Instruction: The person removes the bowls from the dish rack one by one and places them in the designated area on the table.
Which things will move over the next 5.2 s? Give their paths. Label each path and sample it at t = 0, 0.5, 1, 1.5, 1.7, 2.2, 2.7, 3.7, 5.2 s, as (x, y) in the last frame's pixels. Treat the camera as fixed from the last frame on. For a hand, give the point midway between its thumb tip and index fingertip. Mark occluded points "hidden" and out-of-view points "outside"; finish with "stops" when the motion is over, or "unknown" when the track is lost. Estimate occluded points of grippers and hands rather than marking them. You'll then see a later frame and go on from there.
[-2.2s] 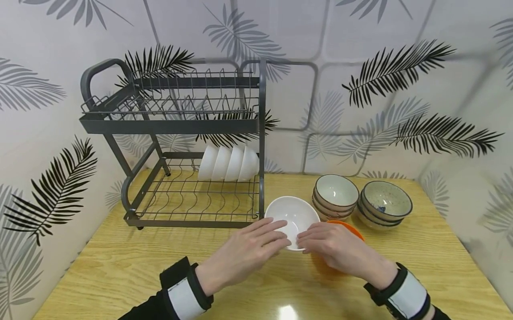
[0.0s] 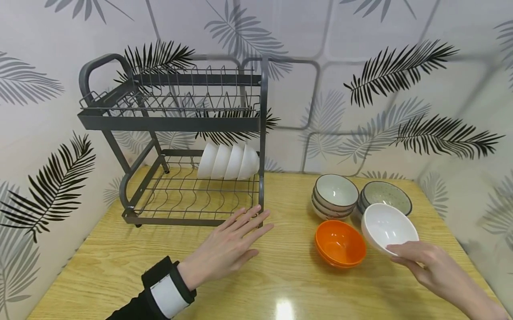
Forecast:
white bowl: (389, 229) (395, 238) (395, 244) (395, 249) (395, 250) (397, 252) stops
right hand: (382, 250) (383, 257) (382, 262) (384, 265) (382, 266) (386, 269) (382, 266) (363, 245) (348, 248)

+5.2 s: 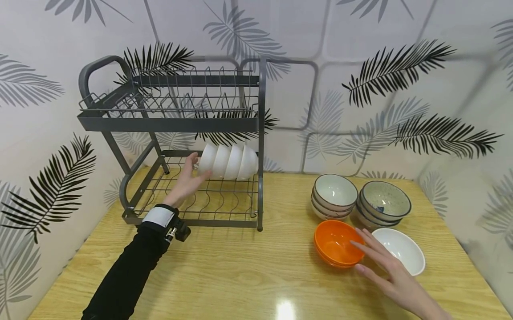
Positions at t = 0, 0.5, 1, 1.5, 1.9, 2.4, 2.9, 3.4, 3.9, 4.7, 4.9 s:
white bowl: (207, 160) (207, 160) (207, 160) (207, 160) (205, 160) (200, 160) (192, 157) (195, 157) (203, 161) (237, 174) (246, 179)
left hand: (209, 162) (211, 161) (211, 159) (207, 162) (205, 163) (200, 162) (194, 161) (197, 165) (206, 173) (237, 189) (247, 194)
right hand: (347, 248) (346, 248) (344, 249) (343, 249) (344, 250) (343, 250) (343, 249) (345, 247) (346, 245) (345, 233) (343, 228)

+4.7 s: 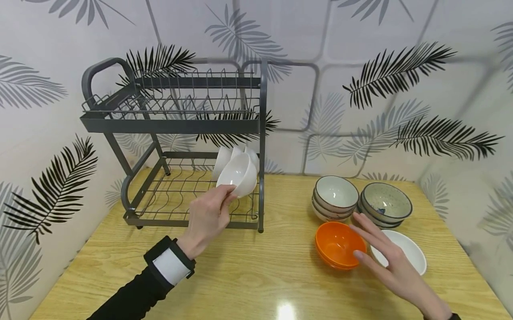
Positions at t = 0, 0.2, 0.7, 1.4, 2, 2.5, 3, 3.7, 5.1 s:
white bowl: (238, 175) (248, 180) (273, 196) (293, 215) (297, 223) (299, 224) (304, 227) (334, 228) (387, 244)
left hand: (238, 191) (248, 195) (271, 212) (289, 230) (290, 237) (292, 238) (292, 239) (287, 237) (250, 210)
right hand: (346, 235) (344, 230) (335, 222) (325, 219) (311, 230) (307, 236) (312, 243) (340, 246) (387, 263)

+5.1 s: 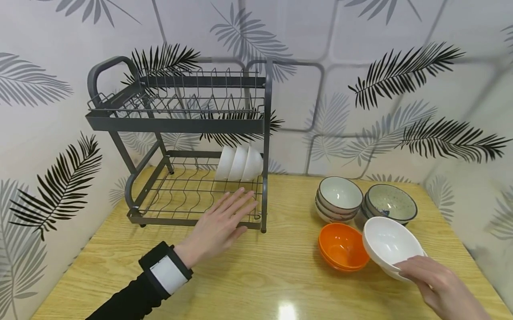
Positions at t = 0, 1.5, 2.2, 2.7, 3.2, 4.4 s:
white bowl: (392, 246) (405, 250) stops
left hand: (253, 210) (236, 200) (230, 193) (227, 185) (224, 176) (226, 166)
right hand: (391, 266) (402, 270) (398, 270) (385, 257) (381, 251) (380, 251)

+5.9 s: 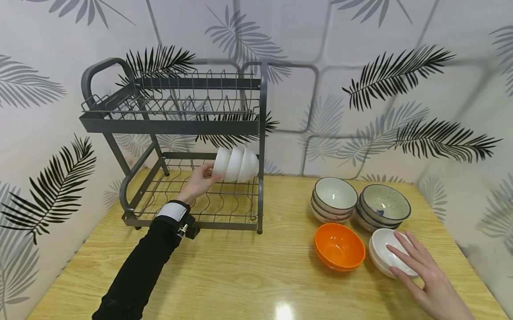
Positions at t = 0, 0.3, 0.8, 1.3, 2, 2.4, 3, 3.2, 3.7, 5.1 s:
white bowl: (221, 164) (220, 164) (218, 164) (213, 163) (212, 162) (216, 164) (232, 171) (240, 176) (254, 186) (285, 220)
left hand: (223, 169) (219, 170) (217, 170) (211, 170) (210, 173) (213, 177) (226, 187) (231, 192) (244, 203) (274, 232)
right hand: (376, 250) (379, 251) (378, 251) (376, 251) (369, 249) (360, 241) (353, 238) (350, 235) (343, 229) (310, 233)

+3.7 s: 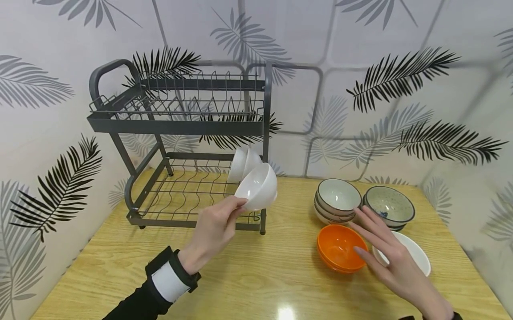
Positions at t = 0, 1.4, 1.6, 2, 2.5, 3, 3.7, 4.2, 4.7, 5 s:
white bowl: (258, 187) (289, 221) (292, 224) (296, 227) (302, 234) (309, 236) (348, 230) (368, 233) (382, 240) (390, 245)
left hand: (248, 204) (278, 233) (281, 236) (284, 238) (287, 244) (293, 244) (282, 231) stops
right hand: (346, 231) (314, 234) (311, 236) (302, 243) (304, 249) (313, 253) (349, 248) (365, 256) (376, 262) (386, 267)

